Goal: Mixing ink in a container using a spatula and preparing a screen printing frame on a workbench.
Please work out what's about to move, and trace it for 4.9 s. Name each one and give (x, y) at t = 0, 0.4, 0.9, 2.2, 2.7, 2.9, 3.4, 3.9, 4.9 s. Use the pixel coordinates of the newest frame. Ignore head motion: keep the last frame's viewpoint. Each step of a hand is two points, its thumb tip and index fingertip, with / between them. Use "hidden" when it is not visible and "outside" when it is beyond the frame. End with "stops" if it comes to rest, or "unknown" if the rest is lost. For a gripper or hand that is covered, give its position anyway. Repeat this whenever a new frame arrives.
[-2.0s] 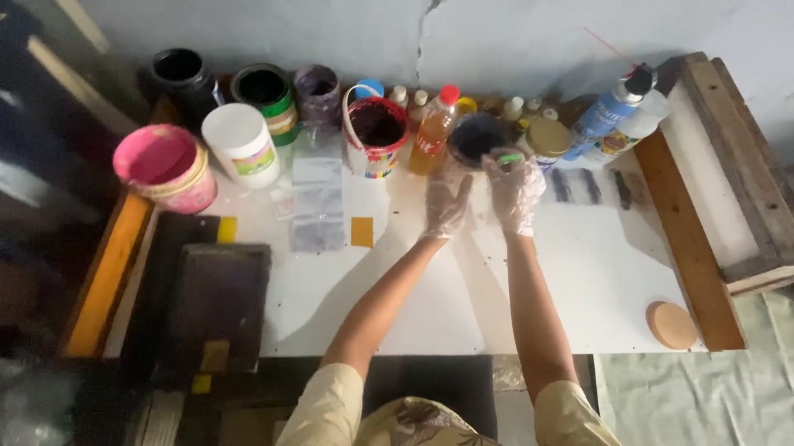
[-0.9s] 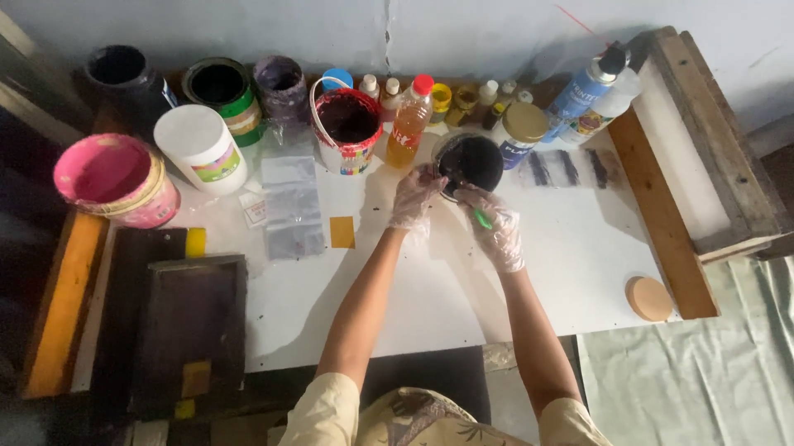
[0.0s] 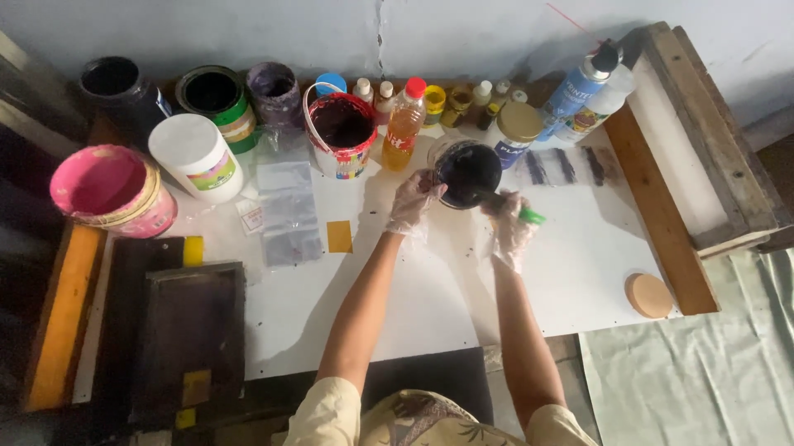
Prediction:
green-handled spatula: (502, 204) (497, 204) (511, 192) (498, 196) (502, 190) (494, 197) (493, 192) (467, 204) (478, 184)
right hand: (516, 194)/(499, 193) (495, 190)/(484, 195) (508, 199)/(504, 188) (492, 201)/(489, 195) (493, 191)/(492, 184) (487, 196)/(484, 188) (492, 188)/(488, 183) (463, 202)/(457, 193) (478, 187)/(477, 164)

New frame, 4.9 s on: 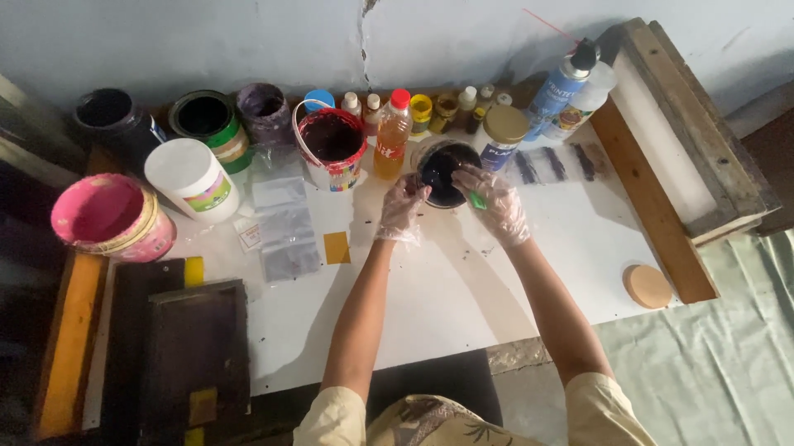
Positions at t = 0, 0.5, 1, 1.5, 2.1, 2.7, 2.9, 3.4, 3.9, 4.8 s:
green-handled spatula: (466, 186) (477, 191) (462, 213) (469, 199) (490, 202) (484, 220) (487, 219) (484, 224) (480, 226) (455, 226)
right hand: (467, 189)/(464, 166) (464, 201)/(464, 186) (455, 214)/(449, 206) (463, 200)/(462, 196) (494, 188)/(480, 189) (493, 212)/(479, 211) (495, 210)/(479, 209) (493, 214)/(477, 214) (487, 218)/(477, 219) (454, 241)/(444, 228)

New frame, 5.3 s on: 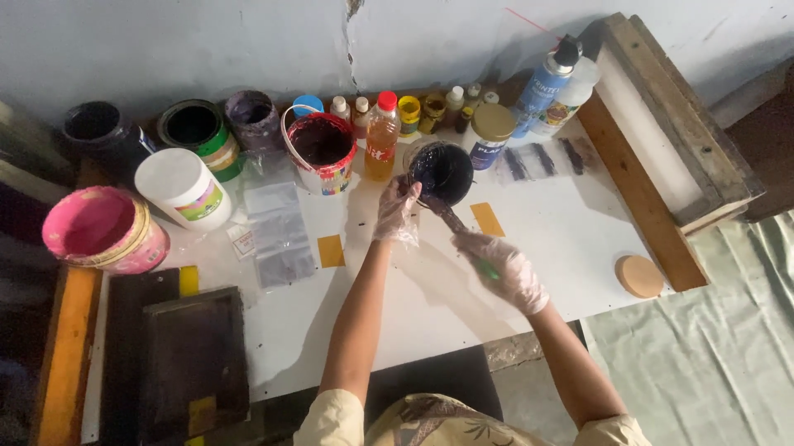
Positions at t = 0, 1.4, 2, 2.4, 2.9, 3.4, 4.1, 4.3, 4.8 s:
green-handled spatula: (459, 232) (453, 220) (473, 236) (492, 194) (477, 214) (508, 220) (477, 201) (475, 200) (446, 199)
right hand: (460, 253)/(454, 238) (469, 239)/(448, 233) (485, 254)/(478, 248) (503, 188)/(488, 194) (495, 214)/(485, 218) (528, 209)/(515, 212) (484, 197)/(478, 197) (484, 194)/(474, 196) (437, 204)/(435, 191)

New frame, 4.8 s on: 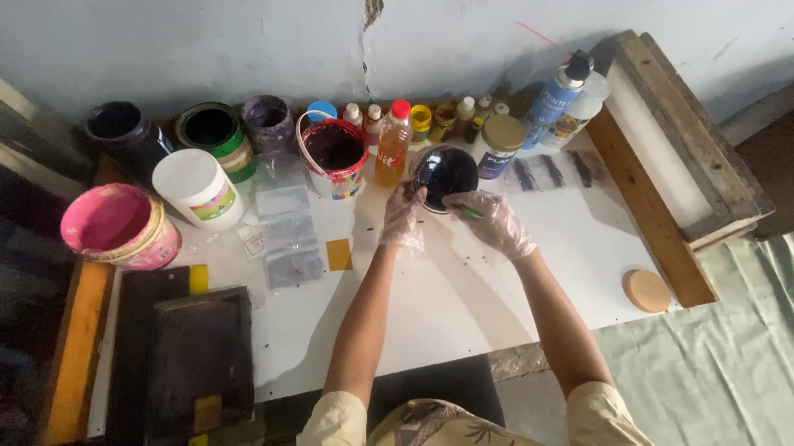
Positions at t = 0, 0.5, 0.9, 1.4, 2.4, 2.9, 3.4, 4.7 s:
green-handled spatula: (457, 206) (467, 200) (463, 195) (473, 188) (488, 176) (489, 153) (498, 160) (498, 168)
red-capped bottle of amber liquid: (393, 145) (393, 145) (393, 145) (393, 145) (393, 145) (393, 145) (397, 140) (369, 199)
left hand: (431, 185)/(424, 181) (433, 186)/(425, 181) (434, 190)/(426, 186) (434, 183)/(422, 181) (442, 167)/(429, 175) (422, 162)/(403, 174) (424, 136)/(389, 116) (422, 178)/(417, 177)
right hand: (448, 210)/(447, 198) (461, 207)/(455, 198) (455, 197)/(449, 192) (473, 191)/(468, 180) (486, 169)/(482, 163) (485, 146)/(482, 140) (493, 150)/(490, 149) (492, 158)/(492, 155)

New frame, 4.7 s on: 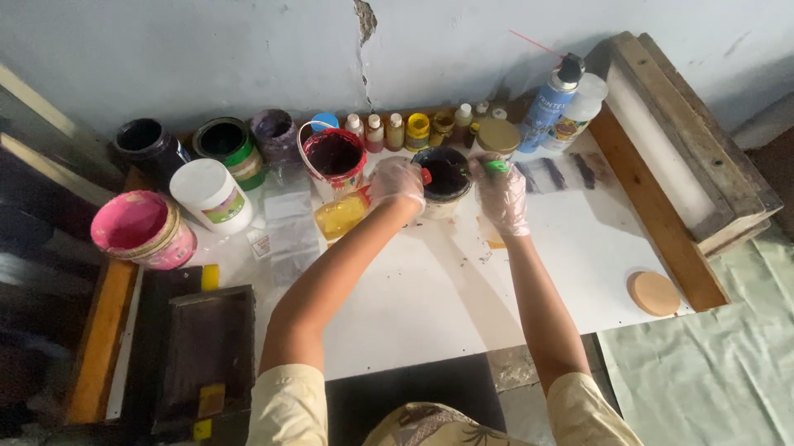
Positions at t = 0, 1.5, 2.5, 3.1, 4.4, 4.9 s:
green-handled spatula: (479, 168) (482, 169) (476, 169) (474, 170) (455, 207) (460, 212)
red-capped bottle of amber liquid: (365, 203) (365, 194) (384, 163) stops
left hand: (413, 182)/(409, 182) (410, 183)/(409, 182) (398, 149)/(379, 126) (415, 173)/(391, 161) (421, 207)/(412, 195) (421, 206)/(412, 193)
right hand: (472, 159)/(472, 157) (474, 162)/(475, 160) (467, 161)/(468, 159) (464, 166)/(462, 161) (449, 204)/(447, 199) (453, 206)/(449, 201)

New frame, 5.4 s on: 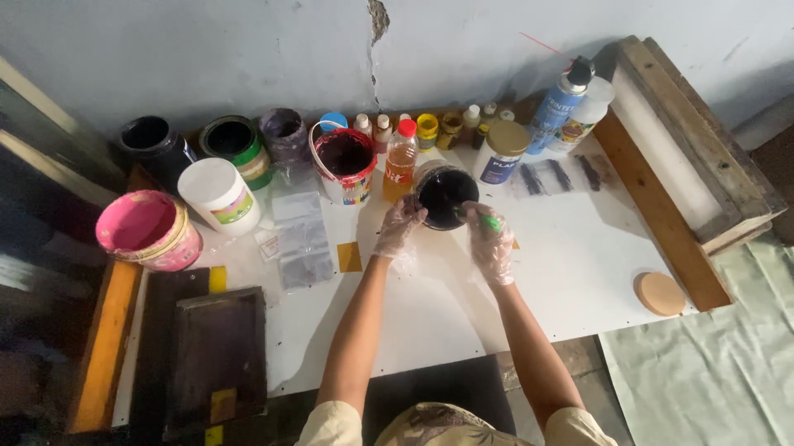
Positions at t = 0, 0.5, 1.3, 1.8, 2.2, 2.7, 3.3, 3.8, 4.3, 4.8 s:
green-handled spatula: (476, 216) (445, 228) (482, 202) (481, 219) (469, 216) (467, 225) (476, 215) (450, 235) (463, 223) (467, 216)
right hand: (468, 208)/(463, 204) (438, 227)/(436, 218) (469, 202)/(466, 192) (485, 205)/(476, 206) (460, 217)/(457, 208) (462, 224)/(454, 218) (463, 208)/(460, 203) (442, 238)/(443, 223) (461, 227)/(459, 210) (458, 220)/(457, 211)

